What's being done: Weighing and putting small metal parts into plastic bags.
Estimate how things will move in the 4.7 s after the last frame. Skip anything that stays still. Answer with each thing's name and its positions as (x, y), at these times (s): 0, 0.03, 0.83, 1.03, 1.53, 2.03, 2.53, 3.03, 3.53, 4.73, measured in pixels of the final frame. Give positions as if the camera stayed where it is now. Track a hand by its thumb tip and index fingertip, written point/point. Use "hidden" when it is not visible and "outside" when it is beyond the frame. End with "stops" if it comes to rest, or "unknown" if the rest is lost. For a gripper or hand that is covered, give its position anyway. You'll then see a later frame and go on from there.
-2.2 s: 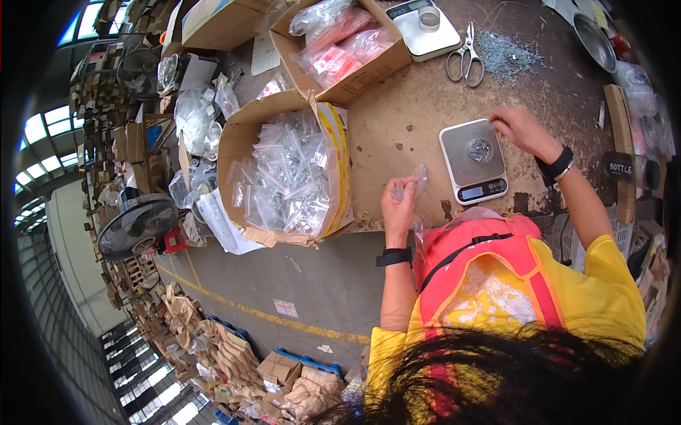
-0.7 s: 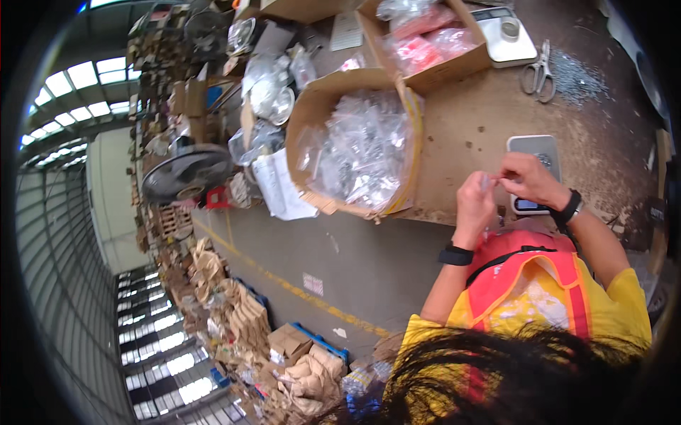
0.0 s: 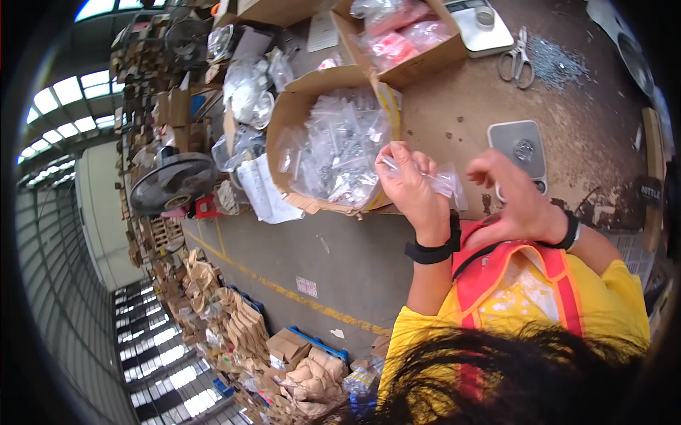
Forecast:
small clear plastic cup: (524, 150) (524, 150) (524, 150) (524, 150) (524, 150) (531, 149) (508, 174) (499, 165) (548, 111) (598, 118)
bundle of empty zip bags: (429, 181) (434, 178) (472, 184) (462, 170) (484, 179) (462, 176) (469, 173) (465, 174) (461, 175) (458, 172)
small clear zip bag: (448, 174) (454, 175) (491, 150) (493, 156) (495, 169) (468, 161) (478, 170) (485, 174) (471, 166) (478, 167)
left hand: (385, 146)/(393, 147) (397, 144)/(405, 146) (485, 155)/(482, 154) (481, 158)/(481, 159) (495, 171)/(488, 170) (471, 166)/(466, 171) (474, 165)/(467, 165) (487, 178)/(483, 177) (466, 171)/(464, 161) (469, 166)/(470, 163)
right hand: (473, 205)/(482, 172) (460, 217)/(472, 177) (521, 131)/(515, 134) (519, 139)/(517, 132) (508, 166)/(512, 156) (523, 171)/(529, 152) (505, 192)/(504, 155) (496, 181)/(503, 158) (540, 121)/(549, 111) (489, 169)/(480, 164)

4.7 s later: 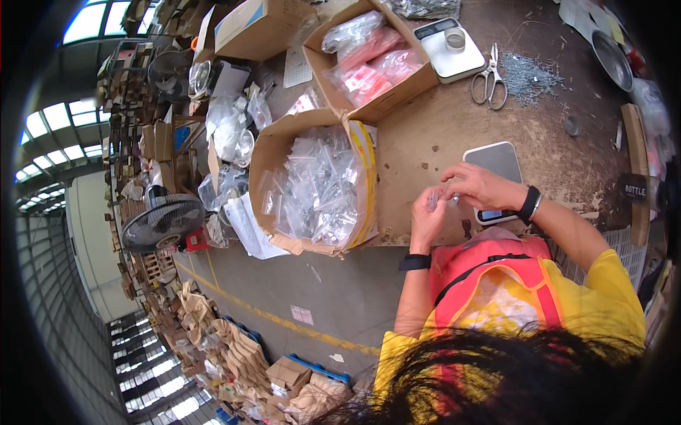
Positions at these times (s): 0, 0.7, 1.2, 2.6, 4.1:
small clear plastic cup: (571, 125) (571, 125) (571, 125) (558, 80) hidden
bundle of empty zip bags: (433, 202) (427, 198) (431, 195) (465, 226) (446, 218)
left hand: (443, 195)/(444, 191) (436, 189)/(437, 188) (442, 186)/(443, 184) (468, 213)/(467, 217) (441, 192)/(439, 187)
right hand: (462, 197)/(452, 194) (460, 174)/(455, 167) (462, 178)/(459, 169) (562, 92)/(559, 72) (506, 172)/(506, 171)

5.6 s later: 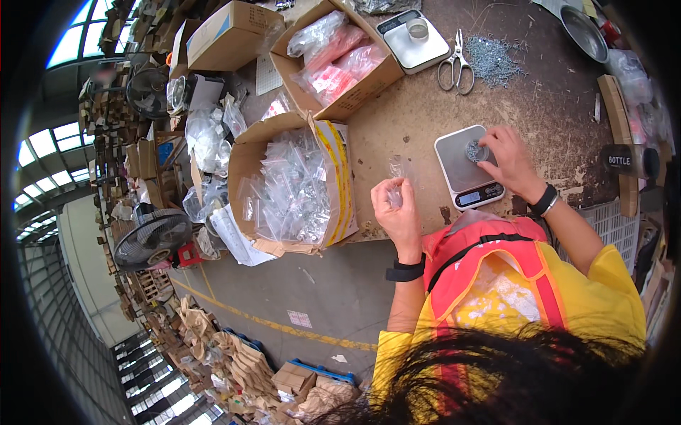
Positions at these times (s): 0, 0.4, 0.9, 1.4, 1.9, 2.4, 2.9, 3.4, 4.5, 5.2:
small clear plastic cup: (477, 151) (473, 151) (473, 151) (473, 151) (473, 151) (473, 151) (472, 154) (470, 156) (470, 156) (454, 182)
bundle of empty zip bags: (396, 199) (399, 203) (398, 202) (391, 213) (394, 212) (398, 211) (396, 210) (401, 212) (404, 204) (424, 202)
small clear zip bag: (398, 170) (405, 176) (405, 175) (399, 187) (402, 186) (405, 186) (406, 187) (413, 190) (414, 184) (439, 188)
left hand: (404, 181)/(401, 183) (409, 186)/(406, 188) (407, 186)/(406, 187) (399, 198)/(398, 198) (402, 198)/(400, 197) (405, 199)/(404, 198) (403, 198)/(400, 202) (407, 201)/(404, 206) (410, 194)/(406, 197) (434, 191)/(432, 184)
right hand: (487, 155)/(492, 147) (474, 159)/(476, 153) (485, 140)/(484, 137) (502, 82)/(503, 78) (488, 126)/(488, 123) (492, 123)/(487, 114) (474, 168)/(464, 134) (496, 149)/(496, 119) (481, 154)/(476, 122) (452, 196)/(447, 166)

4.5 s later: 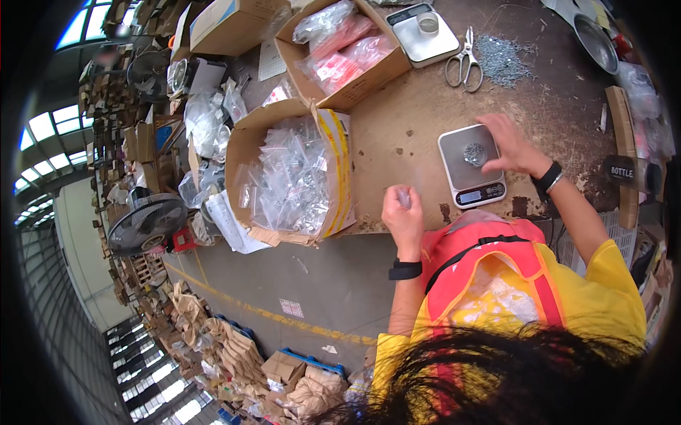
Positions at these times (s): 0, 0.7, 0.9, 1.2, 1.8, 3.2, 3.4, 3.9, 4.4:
small clear plastic cup: (475, 154) (456, 180) (458, 176) (448, 181) (436, 167) (477, 154) stops
bundle of empty zip bags: (404, 199) (425, 197) (431, 197) (429, 196) (422, 194) (401, 195) stops
small clear zip bag: (416, 178) (441, 185) (440, 185) (438, 192) (432, 183) (423, 185) (424, 189) (427, 183) (427, 180)
left hand: (411, 189)/(407, 191) (436, 187)/(434, 180) (435, 187)/(431, 183) (435, 188)/(432, 186) (432, 187)/(433, 187) (412, 189)/(413, 190) stops
right hand: (485, 154)/(482, 121) (454, 193)/(450, 163) (453, 190)/(454, 164) (452, 200)/(445, 165) (429, 184)/(451, 162) (481, 171)/(476, 142) (455, 186)/(438, 174) (436, 184)/(434, 176) (438, 175)/(436, 168)

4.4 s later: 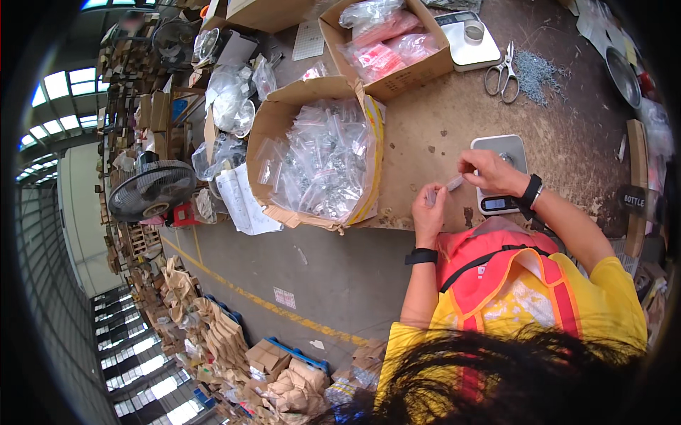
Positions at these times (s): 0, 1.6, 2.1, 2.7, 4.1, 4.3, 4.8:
bundle of empty zip bags: (431, 198) (299, 227) (459, 207) (463, 217) (455, 212) (458, 213) (455, 223)
small clear zip bag: hidden hidden hidden (482, 172) (499, 201) (498, 195) (494, 194)
left hand: (443, 189)/(442, 188) (319, 197)/(311, 193) (459, 192)/(453, 176) (460, 186)/(459, 185) (479, 197)/(474, 190) (474, 192)/(473, 188) (469, 200)/(466, 193)
right hand: (467, 178)/(467, 171) (528, 127)/(528, 124) (503, 192)/(505, 173) (498, 163)/(500, 173) (487, 183)/(515, 192) (488, 176)/(515, 186) (483, 176)/(507, 183)

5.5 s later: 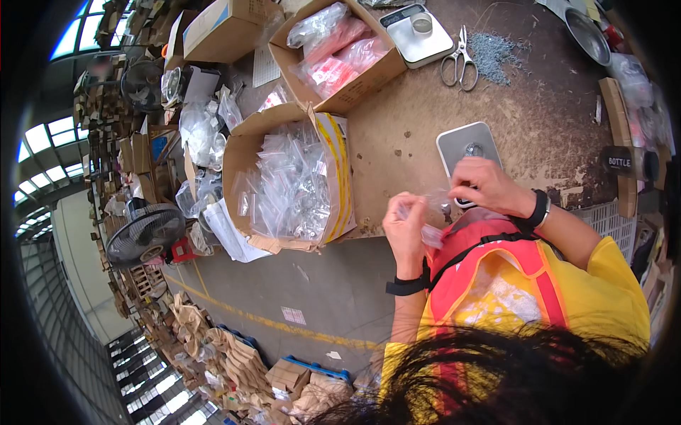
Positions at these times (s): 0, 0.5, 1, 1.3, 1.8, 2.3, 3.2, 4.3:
small clear plastic cup: (473, 153) (470, 158) (460, 184) (457, 184) (433, 175) (527, 94) (491, 118) (473, 150)
bundle of empty zip bags: (421, 227) (412, 200) (431, 194) (431, 196) (432, 200) (408, 197) (404, 199) (409, 210)
small clear zip bag: (438, 201) (414, 184) (435, 181) (439, 185) (435, 189) (425, 183) (423, 189) (430, 192)
left hand: (418, 198)/(417, 200) (415, 188)/(410, 189) (434, 184)/(430, 183) (437, 189)/(436, 183) (437, 188)/(434, 188) (416, 189)/(414, 182) (413, 194)/(413, 195) (418, 197)/(418, 193)
right hand: (453, 194)/(462, 186) (474, 172)/(472, 145) (459, 198)/(456, 161) (454, 199)/(451, 170) (428, 191)/(453, 164) (517, 113)/(523, 92) (491, 132)/(492, 106) (441, 183)/(437, 175)

